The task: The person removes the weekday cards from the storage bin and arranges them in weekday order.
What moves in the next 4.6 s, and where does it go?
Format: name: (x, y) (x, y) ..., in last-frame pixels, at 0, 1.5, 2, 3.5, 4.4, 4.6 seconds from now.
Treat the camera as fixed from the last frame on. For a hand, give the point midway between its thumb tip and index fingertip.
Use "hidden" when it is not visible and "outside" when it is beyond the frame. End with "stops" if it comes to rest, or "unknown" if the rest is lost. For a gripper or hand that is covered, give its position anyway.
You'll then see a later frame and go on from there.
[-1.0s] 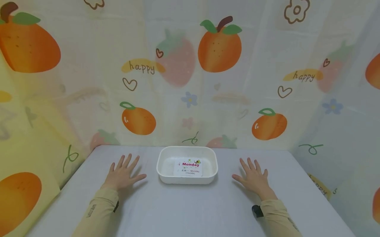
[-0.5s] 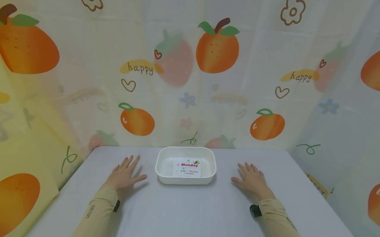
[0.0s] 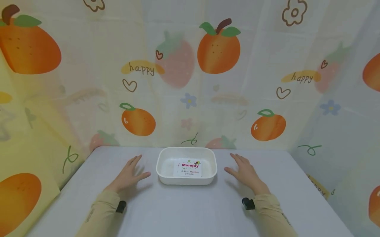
left hand: (142, 163) (159, 167) stops
right hand: (224, 161) (192, 157) (189, 158) (191, 167) (194, 160) (195, 157)

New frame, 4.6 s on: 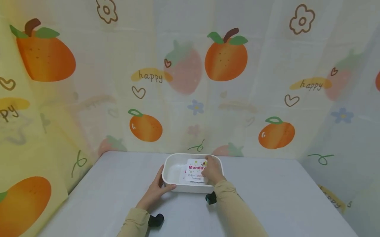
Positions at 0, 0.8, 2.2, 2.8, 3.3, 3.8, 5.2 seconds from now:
Monday flashcard: (197, 170) (205, 163) (236, 175) stops
right hand: (201, 165) (210, 156) (240, 168) (238, 170) (238, 170) (238, 171) (219, 158)

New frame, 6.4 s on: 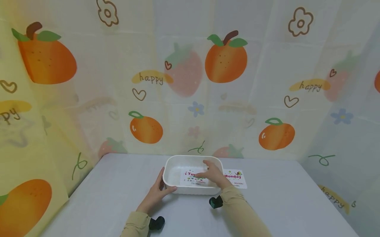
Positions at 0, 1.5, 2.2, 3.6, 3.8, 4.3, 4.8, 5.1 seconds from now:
Tuesday flashcard: (195, 177) (195, 177) (195, 177) (200, 169) (202, 168) (216, 167) (236, 170) (247, 174)
right hand: (196, 167) (198, 175) (199, 175) (203, 161) (206, 161) (222, 162) (242, 163) (252, 168)

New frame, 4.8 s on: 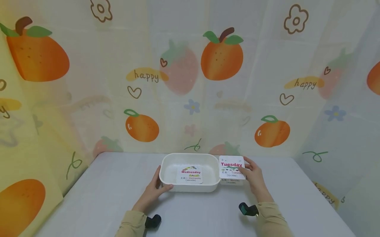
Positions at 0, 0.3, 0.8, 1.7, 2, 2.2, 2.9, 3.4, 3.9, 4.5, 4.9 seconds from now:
Tuesday flashcard: (232, 167) (243, 171) (252, 174) stops
right hand: (238, 161) (248, 165) (257, 169) (257, 170) (257, 171) (256, 172) (256, 173) (256, 172) (250, 166) (234, 158) (220, 156)

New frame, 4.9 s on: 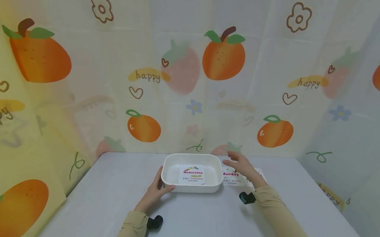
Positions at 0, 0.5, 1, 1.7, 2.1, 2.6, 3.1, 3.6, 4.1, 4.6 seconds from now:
right hand: (222, 156) (203, 162) (196, 168) (194, 171) (194, 171) (195, 171) (195, 172) (195, 172) (195, 174) (197, 170)

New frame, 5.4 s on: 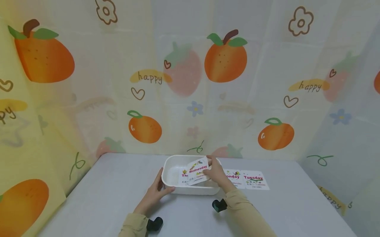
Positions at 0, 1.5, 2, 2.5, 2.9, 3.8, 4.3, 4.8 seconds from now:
Wednesday flashcard: (198, 171) (271, 182) (281, 184) (280, 182) (279, 179) (276, 180) stops
right hand: (202, 163) (276, 178) (287, 179) (286, 177) (286, 174) (284, 177) stops

